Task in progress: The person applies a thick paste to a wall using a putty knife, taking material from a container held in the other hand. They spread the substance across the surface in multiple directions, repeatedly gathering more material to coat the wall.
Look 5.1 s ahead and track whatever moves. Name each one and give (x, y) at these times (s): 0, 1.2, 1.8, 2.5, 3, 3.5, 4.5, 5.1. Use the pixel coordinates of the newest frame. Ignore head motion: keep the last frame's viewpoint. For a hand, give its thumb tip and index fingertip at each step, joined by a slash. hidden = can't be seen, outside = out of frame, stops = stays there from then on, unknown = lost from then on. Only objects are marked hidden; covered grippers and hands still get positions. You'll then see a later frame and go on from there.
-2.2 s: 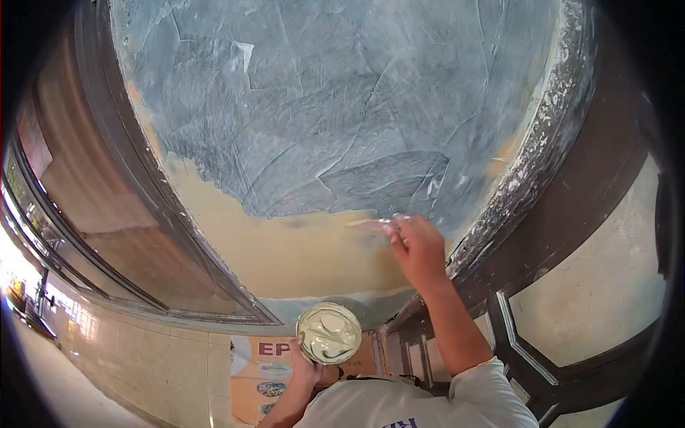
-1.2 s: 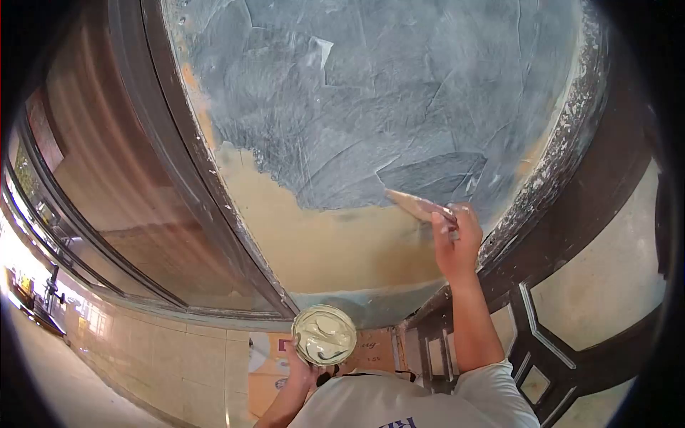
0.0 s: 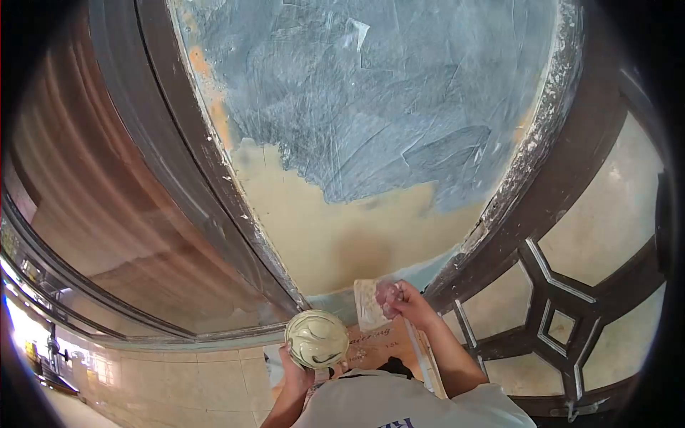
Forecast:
round tub of cream putty: (317, 339) (310, 346) (313, 340) (301, 336) (293, 331) (285, 321) (348, 309) (369, 311)
wide putty knife with red grip: (377, 301) (358, 289) (250, 187) (219, 98) (323, 96) (329, 296) (412, 270) (436, 260)
left hand: (288, 341)/(305, 329) (282, 349)/(299, 335) (284, 344)/(298, 329) (272, 342)/(289, 327) (260, 334)/(278, 316) (283, 349)/(268, 321) (308, 321)/(324, 300) (336, 331)/(345, 306)
right hand: (388, 303)/(387, 296) (366, 290)/(368, 288) (271, 168)/(274, 149) (243, 92)/(251, 79) (321, 95)/(332, 68) (333, 280)/(324, 273) (434, 263)/(432, 258) (446, 249)/(440, 244)

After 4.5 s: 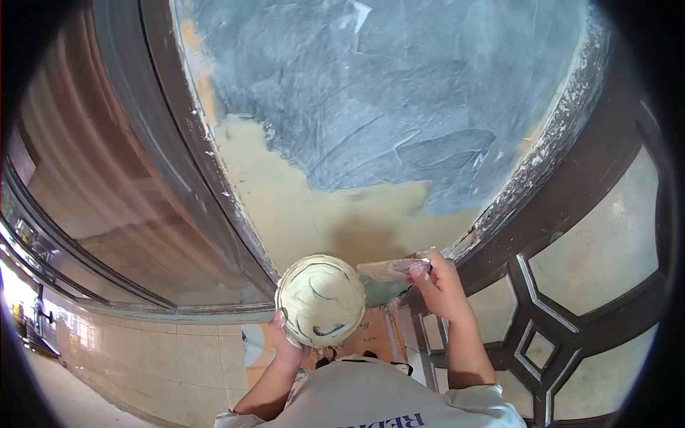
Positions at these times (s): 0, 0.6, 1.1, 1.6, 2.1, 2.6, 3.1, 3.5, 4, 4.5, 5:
round tub of cream putty: (320, 301) (342, 305) (331, 326) (289, 328) (256, 329) (248, 328) (251, 328) (268, 329) (299, 327) (315, 325) (310, 328)
wide putty knife with red grip: (391, 270) (419, 263) (381, 280) (366, 252) (325, 251) (329, 226) (332, 253) (333, 280) (360, 237) (373, 284) (353, 217)
left hand: (278, 308)/(298, 288) (305, 321)/(318, 297) (299, 344)/(309, 322) (254, 340)/(271, 319) (221, 333)/(241, 317) (220, 331)/(235, 317) (221, 329)/(239, 315) (235, 330)/(256, 317) (264, 330)/(283, 315) (281, 329)/(299, 316) (275, 333)/(293, 318)
right hand: (414, 267)/(413, 260) (431, 253)/(425, 247) (389, 273)/(389, 265) (375, 260)/(373, 255) (331, 256)/(332, 257) (334, 237)/(337, 236) (334, 262)/(335, 261) (336, 278)/(338, 280) (367, 246)/(369, 246) (376, 287)/(378, 289) (357, 230)/(356, 226)

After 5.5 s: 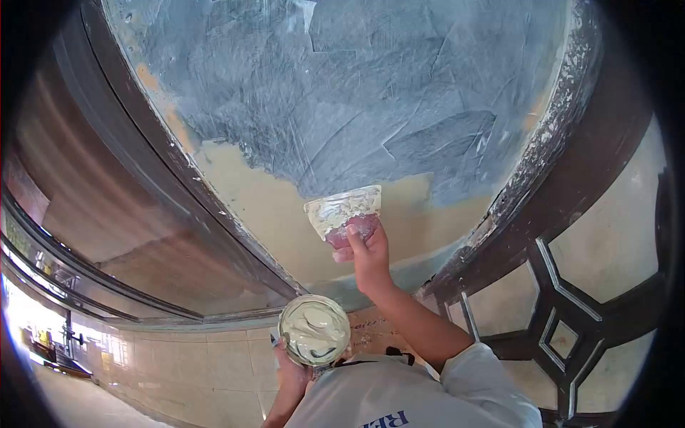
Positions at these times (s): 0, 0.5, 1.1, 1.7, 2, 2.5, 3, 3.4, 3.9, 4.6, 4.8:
round tub of cream putty: (315, 331) (310, 331) (306, 335) (311, 335) (311, 334) (320, 333) (322, 333) (319, 330) (322, 330) (324, 331) (329, 329)
wide putty knife with red grip: (345, 215) (351, 253) (373, 238) (377, 215) (379, 276) (393, 221) (398, 214) (392, 279) (401, 249) (402, 230) (398, 270)
left hand: (279, 338)/(296, 322) (277, 337)/(293, 321) (275, 339)/(292, 324) (279, 339)/(296, 325) (279, 341)/(295, 325) (288, 338)/(303, 323) (289, 338)/(305, 324) (288, 337)/(302, 321) (290, 336)/(304, 321) (295, 337)/(308, 322) (298, 335)/(313, 320)
right hand: (351, 226)/(352, 221) (355, 258)/(357, 256) (378, 247)/(381, 247) (382, 226)/(384, 223) (382, 277)/(383, 278) (399, 229)/(398, 225) (403, 222)/(400, 220) (394, 279)/(393, 282) (408, 254)/(406, 254) (409, 235)/(407, 235) (402, 269)/(402, 271)

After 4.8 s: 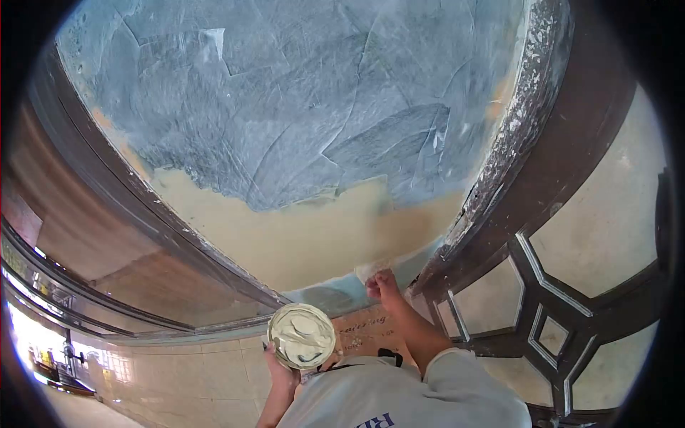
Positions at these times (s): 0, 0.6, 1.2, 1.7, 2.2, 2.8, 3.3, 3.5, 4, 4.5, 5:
round tub of cream putty: (301, 336) (316, 331) (330, 327) (342, 320) (358, 318) (355, 323) (350, 316) (347, 308) (318, 300) (276, 310) (269, 315)
wide putty knife with red grip: (374, 274) (399, 237) (399, 224) (409, 275) (430, 230) (397, 257) (394, 275) (396, 273) (378, 265) (344, 257) (306, 288)
left hand: (270, 343)/(285, 328) (284, 337)/(298, 323) (299, 334)/(313, 319) (312, 328)/(324, 312) (329, 326)/(341, 311) (327, 332)/(337, 318) (318, 328)/(331, 311) (314, 322)/(327, 303) (284, 324)/(290, 295) (246, 340)/(249, 299) (226, 326)/(246, 298)
right hand: (377, 273)/(378, 274) (402, 245)/(403, 244) (402, 231)/(403, 229) (411, 276)/(412, 278) (437, 233)/(436, 234) (401, 258)/(406, 258) (404, 279)/(405, 275) (407, 275)/(406, 266) (399, 285)/(396, 273) (366, 292)/(359, 285) (339, 313)/(333, 316)

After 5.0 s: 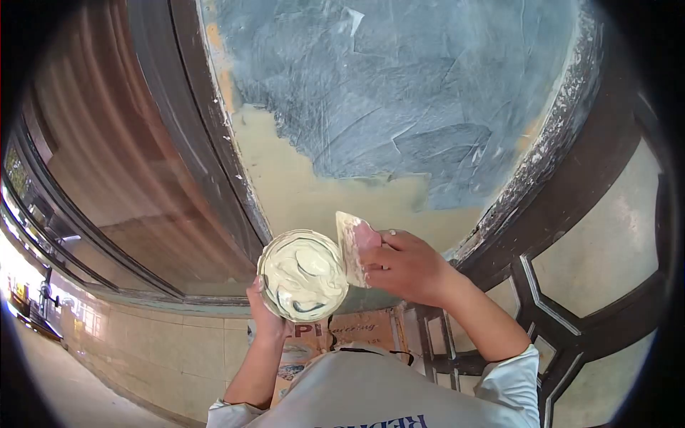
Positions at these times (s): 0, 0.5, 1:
round tub of cream putty: (303, 276) (319, 286) (330, 298)
wide putty knife with red grip: (358, 248) (340, 269) (342, 256)
left hand: (258, 278)/(280, 257) (276, 286)/(298, 271) (288, 294)/(311, 279)
right hand: (382, 277)/(378, 278) (354, 279)/(339, 277) (349, 282)/(341, 273)

